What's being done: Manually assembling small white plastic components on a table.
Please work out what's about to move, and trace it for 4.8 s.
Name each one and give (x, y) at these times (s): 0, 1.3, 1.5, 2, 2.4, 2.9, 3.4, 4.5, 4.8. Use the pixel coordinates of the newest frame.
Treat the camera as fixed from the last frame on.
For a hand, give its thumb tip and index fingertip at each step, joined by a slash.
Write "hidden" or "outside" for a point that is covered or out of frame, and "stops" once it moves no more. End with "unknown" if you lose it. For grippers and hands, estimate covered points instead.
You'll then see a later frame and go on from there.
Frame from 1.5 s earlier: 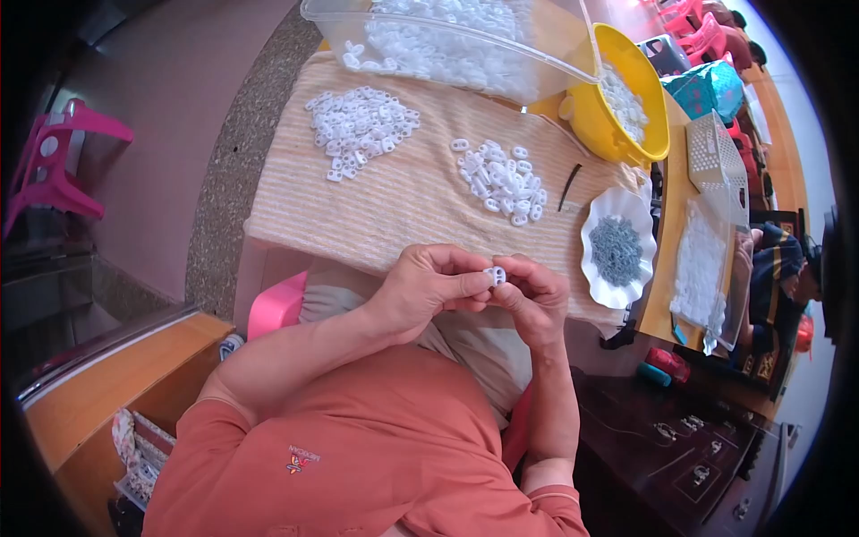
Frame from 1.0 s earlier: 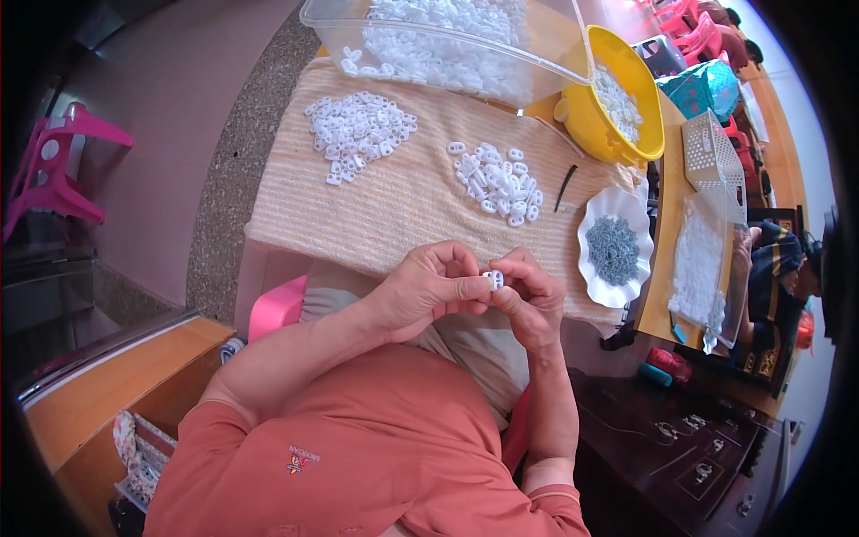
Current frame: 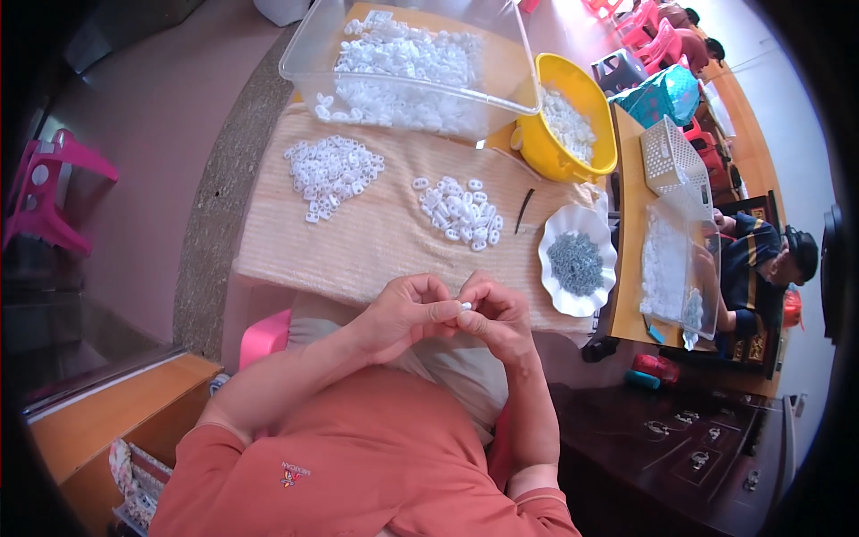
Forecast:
left hand: (453, 303)/(450, 305) (450, 290)/(450, 294) (451, 291)/(450, 294) (450, 290)/(449, 293) (449, 293)/(447, 293) (450, 294)/(448, 294) (450, 292)/(449, 293) (440, 287)/(454, 282) (442, 289)/(457, 287)
right hand: (459, 316)/(460, 311) (483, 258)/(491, 242) (481, 259)/(489, 243) (484, 261)/(486, 243) (465, 246)/(474, 236) (477, 247)/(480, 239) (478, 252)/(483, 249) (449, 302)/(456, 295) (452, 308)/(458, 297)

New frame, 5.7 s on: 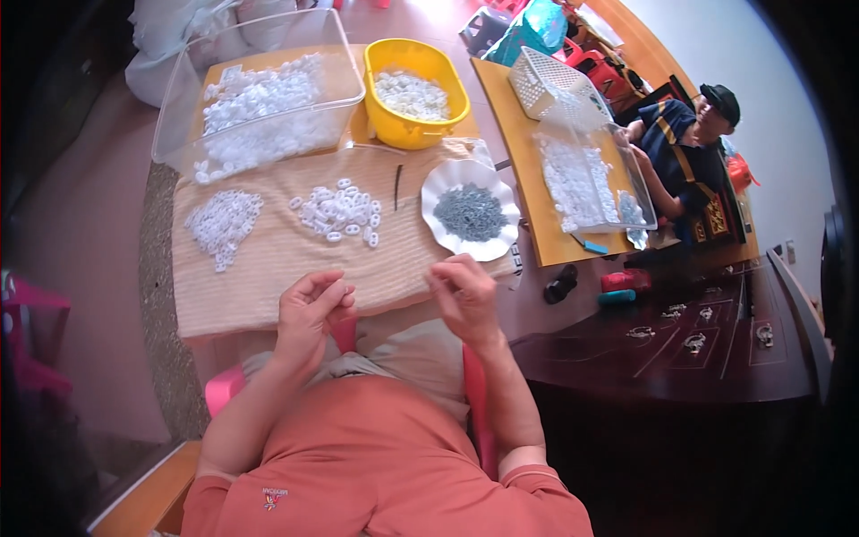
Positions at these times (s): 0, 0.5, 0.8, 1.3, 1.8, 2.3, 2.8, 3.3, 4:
left hand: (338, 285)/(340, 273) (339, 289)/(341, 279) (342, 291)/(345, 282) (344, 291)/(347, 284) (345, 293)/(349, 285) (345, 293)/(349, 286) (346, 293)/(349, 286) (357, 298)/(361, 291) (363, 307)/(366, 301)
right hand: (433, 275)/(435, 270) (455, 263)/(465, 243) (456, 262)/(466, 240) (454, 263)/(462, 245) (457, 262)/(462, 247) (457, 260)/(459, 249) (462, 263)/(460, 258) (408, 296)/(407, 283) (378, 317)/(374, 304)

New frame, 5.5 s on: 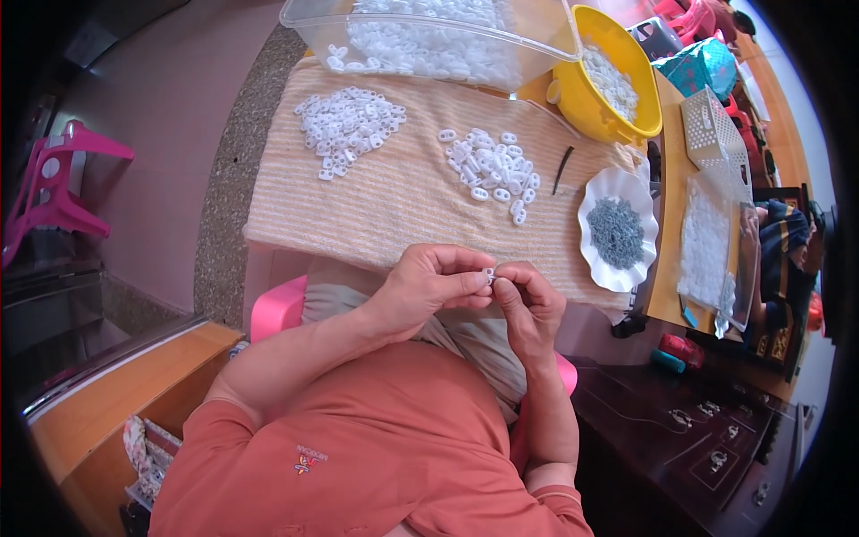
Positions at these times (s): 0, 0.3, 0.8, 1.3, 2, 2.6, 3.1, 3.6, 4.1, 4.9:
small white plastic insert: (489, 275) (489, 277) (489, 277) (490, 279) (490, 278) (490, 274) (490, 270) (489, 269) (484, 257) (478, 250)
tiny gray metal spring: (493, 274) (494, 275) (495, 277) (495, 279) (495, 276) hidden hidden hidden hidden (487, 249)
left hand: (482, 275)/(492, 266) (482, 275)/(492, 266) (482, 279)/(492, 268) (483, 279)/(492, 269) (488, 280)/(495, 270) (487, 276)/(495, 266) (486, 275)/(492, 265) (484, 274)/(490, 265) (477, 262)/(482, 252) (471, 255)/(476, 241)
right hand: (498, 282)/(498, 274) (500, 282)/(497, 275) (496, 292)/(501, 276) (498, 286)/(496, 279) (501, 279)/(492, 278) (502, 279)/(497, 271) (499, 275)/(492, 271) (502, 272)/(492, 268) (521, 224)/(522, 213) (477, 212)/(484, 203)

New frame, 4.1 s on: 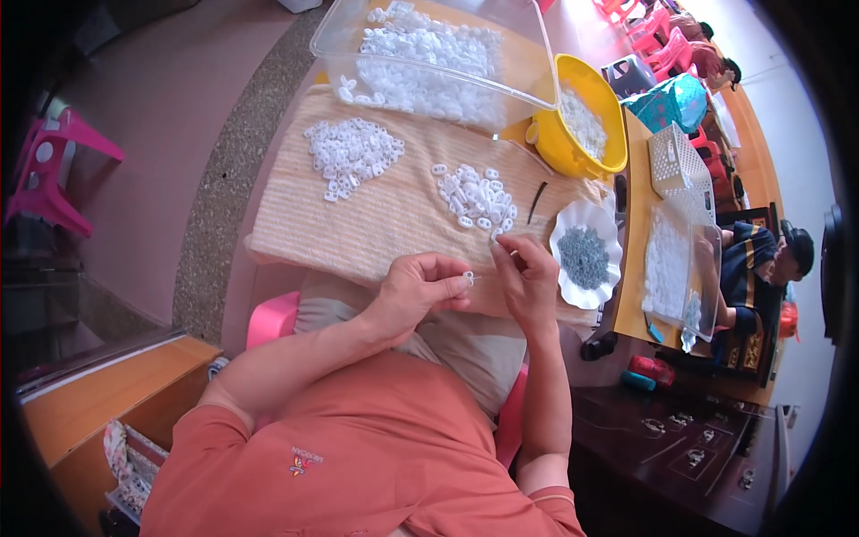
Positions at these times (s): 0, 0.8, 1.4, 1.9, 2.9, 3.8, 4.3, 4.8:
right hand: (500, 249)/(502, 240) (463, 238)/(469, 230) (475, 243)/(478, 237) (514, 270)/(507, 260) (485, 283)/(489, 261) (481, 290)/(482, 265) (479, 294)/(479, 269) (473, 298)/(473, 271)

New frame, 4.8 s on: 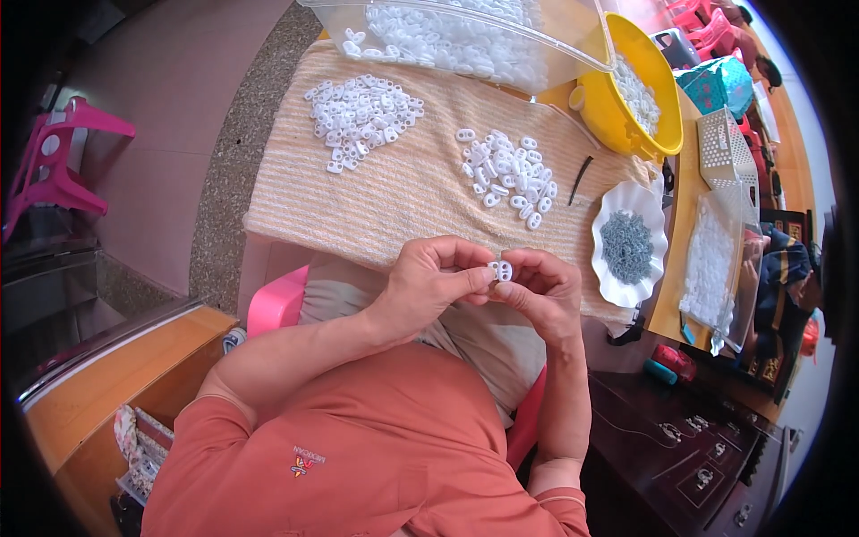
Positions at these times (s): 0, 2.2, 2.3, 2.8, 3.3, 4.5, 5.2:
small white plastic insert: (494, 270) (497, 286) (496, 287) (500, 284) hidden hidden hidden
white oval two-hole plastic shell: (505, 271) (502, 288) (502, 289) (505, 285) (676, 125) hidden hidden
left hand: (490, 273)/(493, 259) (495, 288)/(487, 287) (495, 289)/(488, 288) (494, 284)/(494, 284) (490, 276)/(492, 277) (490, 266)/(488, 267) (488, 262)/(485, 264)
right hand: (499, 287)/(502, 256) (486, 308)/(502, 276) (486, 305)/(501, 276) (497, 298)/(499, 270) (674, 138)/(687, 131) (567, 219)/(571, 204) (508, 221)/(513, 204)

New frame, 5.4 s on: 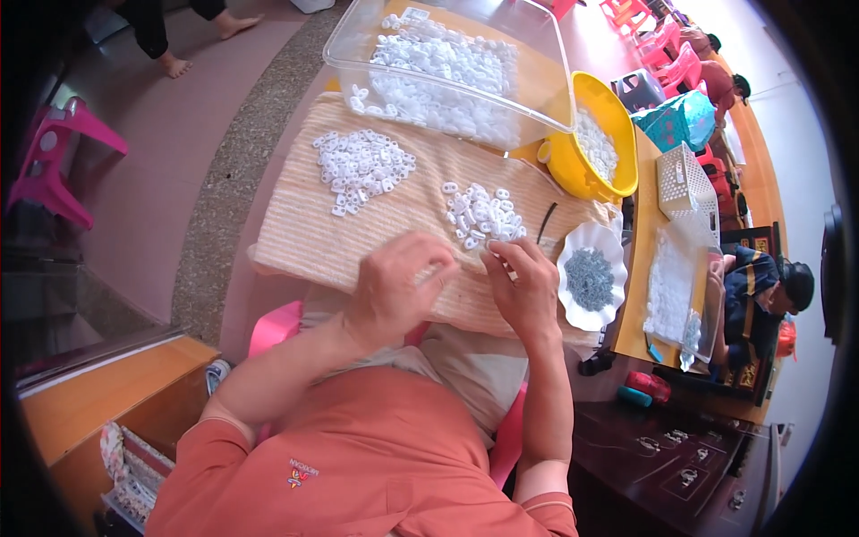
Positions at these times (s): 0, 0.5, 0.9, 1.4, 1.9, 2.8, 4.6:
left hand: (452, 268)/(447, 262) (458, 244)/(450, 233) (461, 240)/(451, 236) (457, 250)/(461, 240) (469, 268)/(472, 260) (476, 280)/(476, 273) (480, 295)/(482, 286)
right hand: (489, 260)/(493, 250) (508, 289)/(512, 282) (503, 294)/(508, 288) (530, 298)/(535, 292) (563, 309)/(581, 296) (557, 303)/(568, 297) (568, 295)/(573, 295)

